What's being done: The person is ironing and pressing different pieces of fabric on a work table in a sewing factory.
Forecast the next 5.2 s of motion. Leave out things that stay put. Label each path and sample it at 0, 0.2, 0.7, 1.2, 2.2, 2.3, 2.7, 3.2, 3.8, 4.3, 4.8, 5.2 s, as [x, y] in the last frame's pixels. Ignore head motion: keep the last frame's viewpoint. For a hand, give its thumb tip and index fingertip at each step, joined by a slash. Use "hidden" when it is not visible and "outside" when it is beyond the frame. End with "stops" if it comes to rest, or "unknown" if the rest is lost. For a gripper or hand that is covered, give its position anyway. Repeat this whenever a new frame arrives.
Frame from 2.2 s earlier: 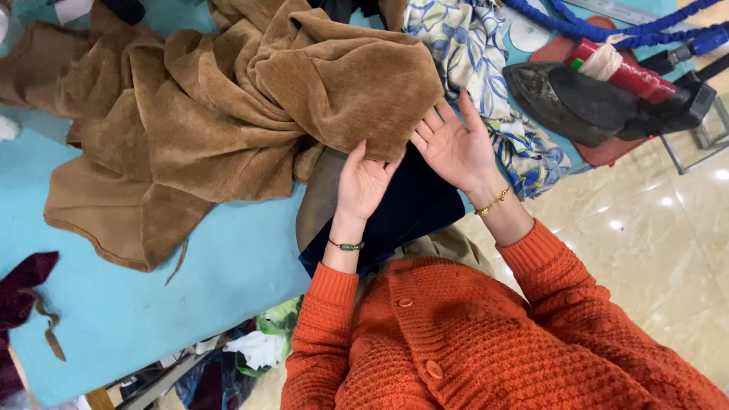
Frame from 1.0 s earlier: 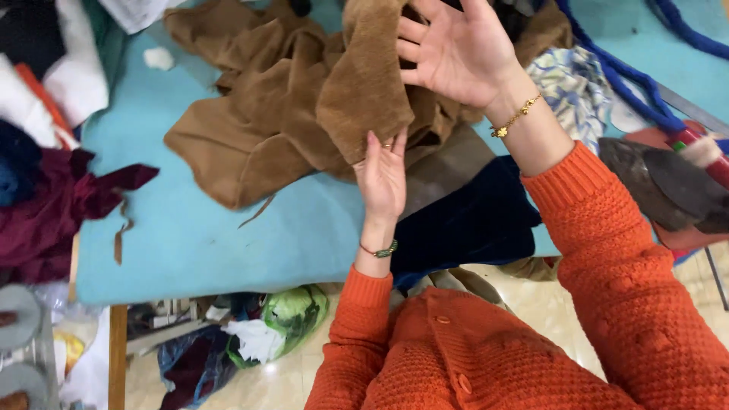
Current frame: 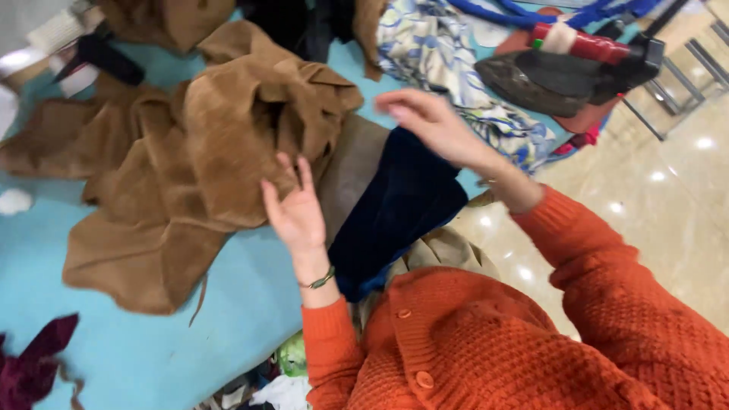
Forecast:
brown velvet garment: [199, 159] [208, 148] [344, 53] stops
steam iron with red handle: [558, 74] [558, 74] [554, 78] [549, 93] [550, 89] [551, 87] [542, 87] [598, 59] [584, 64] [579, 63] [555, 78] [506, 144]
blue fabric-covered hose: [535, 14] [535, 14] [535, 14] [535, 14] [535, 14] [535, 14] [535, 14] [535, 14] outside [512, 4] stops
left hand: [264, 182]/[264, 164] [266, 182]/[264, 159] [322, 179]/[329, 161] [407, 148]/[417, 131] [588, 173]/[584, 162] [594, 172]/[593, 165] [648, 99]/[646, 92] [575, 34]/[561, 32] outside outside [618, 2]/[590, 0] [560, 102]/[543, 90]
right hand: [392, 113]/[376, 97] [535, 71]/[551, 19] [584, 46]/[583, 29] [600, 62]/[586, 40] [600, 46]/[597, 37] [600, 50]/[601, 39] [592, 55]/[594, 34] outside outside outside outside outside

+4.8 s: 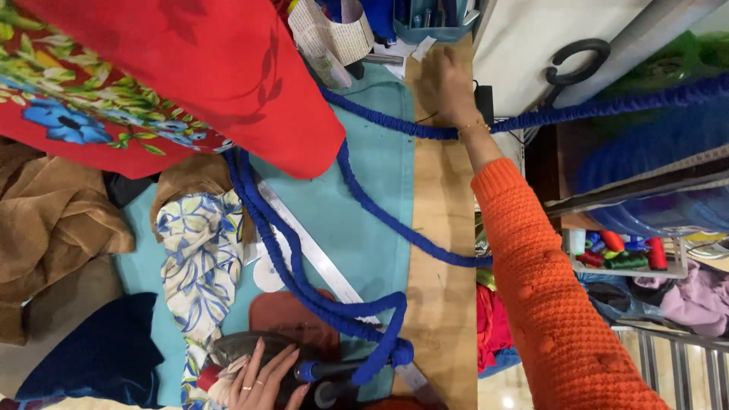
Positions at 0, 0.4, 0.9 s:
left hand: [307, 376]/[298, 348] [292, 383]/[301, 355] [288, 383]/[300, 353]
right hand: [418, 75]/[424, 61] [443, 43]/[459, 18] [415, 52]/[434, 38]

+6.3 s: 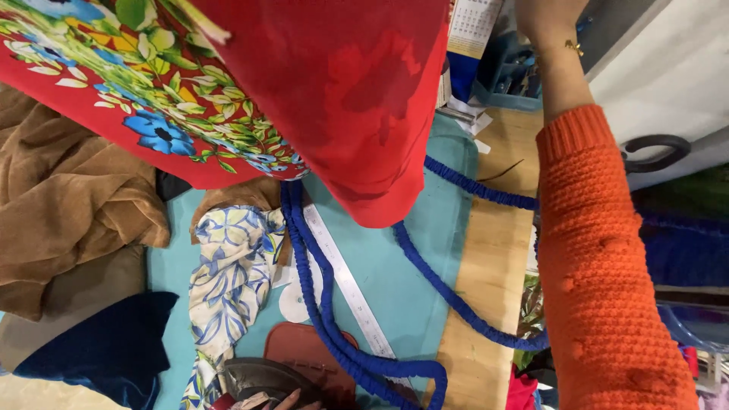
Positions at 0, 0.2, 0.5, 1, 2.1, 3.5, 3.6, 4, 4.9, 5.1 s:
steam iron with red handle: hidden [275, 395] [296, 396] [305, 390] hidden [345, 401] stops
white tape roll: hidden [527, 31] [556, 144] [317, 319] outside outside stops
short translucent tape strip: hidden hidden hidden hidden outside hidden hidden outside [145, 318] [149, 307]
navy velvet cloth: [114, 347] [114, 347] [114, 347] [114, 347] [114, 347] [114, 347] [114, 347] [114, 347] [108, 353] [89, 353]

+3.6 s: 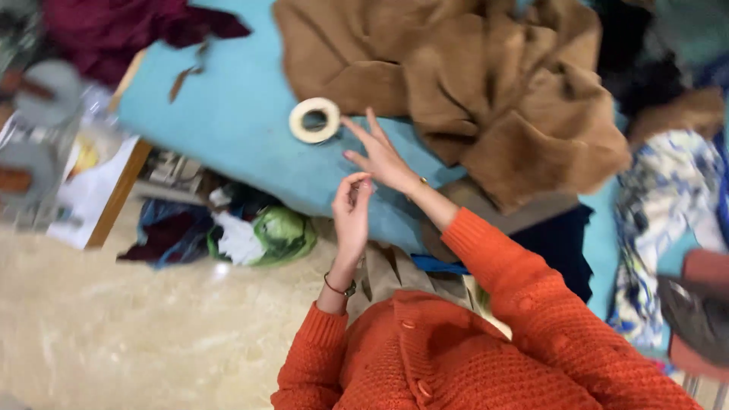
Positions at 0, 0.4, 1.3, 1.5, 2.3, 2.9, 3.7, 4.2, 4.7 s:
brown velvet garment: [467, 80] [467, 80] [467, 80] [467, 80] [467, 80] [467, 80] [458, 69] [485, 56] [466, 88]
short translucent tape strip: hidden [492, 219] [567, 233] [567, 222] hidden hidden hidden hidden hidden
navy velvet cloth: [552, 251] [552, 251] [537, 260] [538, 258] [502, 218] [503, 210] [615, 214] stops
tan pressing pad: [501, 216] [501, 216] [501, 216] [501, 216] [501, 216] [501, 249] [519, 251] stops
left hand: [366, 181]/[369, 173] [496, 218]/[492, 196] [473, 250]/[458, 254] [480, 236]/[466, 230] [490, 150]/[483, 148] [474, 252]/[480, 233] [477, 83]/[471, 49] [662, 126]/[692, 67] [580, 198]/[596, 179]
right hand: [347, 154]/[340, 117] [491, 227]/[495, 213] [582, 215]/[583, 218] [579, 201]/[583, 202] [599, 158]/[601, 158] [526, 220]/[567, 169] unknown

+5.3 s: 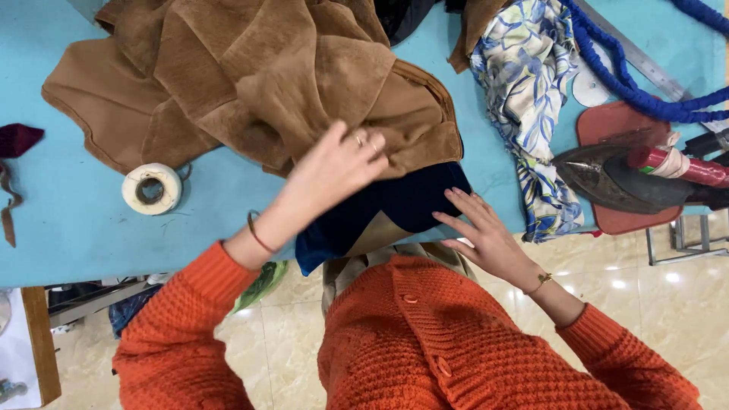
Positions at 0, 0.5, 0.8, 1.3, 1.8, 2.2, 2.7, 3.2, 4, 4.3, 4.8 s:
brown velvet garment: [268, 91] [276, 96] [255, 87] [264, 104] [263, 107] [267, 109] [266, 110] [264, 107] [269, 118] [277, 118] [276, 121]
short translucent tape strip: hidden hidden hidden hidden hidden hidden hidden hidden [524, 103] [415, 161] [394, 164]
left hand: [372, 161]/[382, 156] [377, 190]/[389, 179] [292, 71]/[307, 46] [378, 203]/[387, 172] [371, 162]/[377, 159] [382, 173]/[386, 164] [428, 216]/[410, 168] [387, 160]/[397, 147] [396, 187]/[403, 184] [398, 195]/[405, 190] [394, 195]/[400, 192]
right hand: [440, 242]/[432, 216] [451, 123]/[450, 111] [442, 30]/[451, 6] [446, 148]/[462, 118] [407, 221]/[400, 193] [428, 244]/[420, 220] [415, 196]/[412, 158] [518, 103]/[512, 96] [514, 86]/[512, 89] [413, 167]/[416, 168] [407, 158]/[421, 158]

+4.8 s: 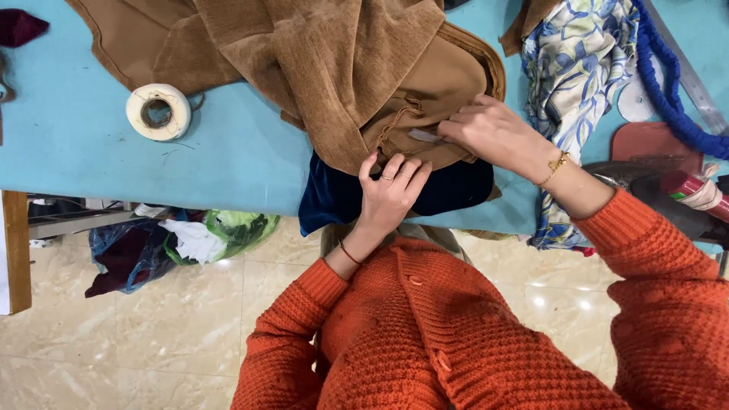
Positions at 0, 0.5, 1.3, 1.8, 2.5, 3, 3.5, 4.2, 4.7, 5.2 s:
brown velvet garment: [308, 63] [305, 60] [304, 54] [300, 54] [296, 54] [299, 45] [298, 47] [298, 54] [294, 59] [288, 55]
steam iron with red handle: [674, 199] [674, 199] [674, 199] [674, 199] [674, 199] [674, 199] [674, 199] [662, 199] [629, 224] [500, 166]
left hand: [421, 167]/[426, 166] [418, 158]/[423, 156] [419, 160]/[431, 145] [452, 192]/[437, 145] [447, 185]/[437, 137] [451, 190]/[436, 133] [445, 185]/[424, 135] [430, 165]/[433, 172] [401, 106]/[406, 107] [403, 117]/[392, 116]
right hand: [440, 132]/[454, 136] [448, 140]/[446, 133] [428, 129]/[429, 127] [442, 176]/[437, 136] [429, 119]/[419, 90] [443, 62]/[441, 65] [433, 166]/[431, 119] [652, 199]/[690, 158] [634, 199]/[645, 181] [473, 155]/[510, 139]

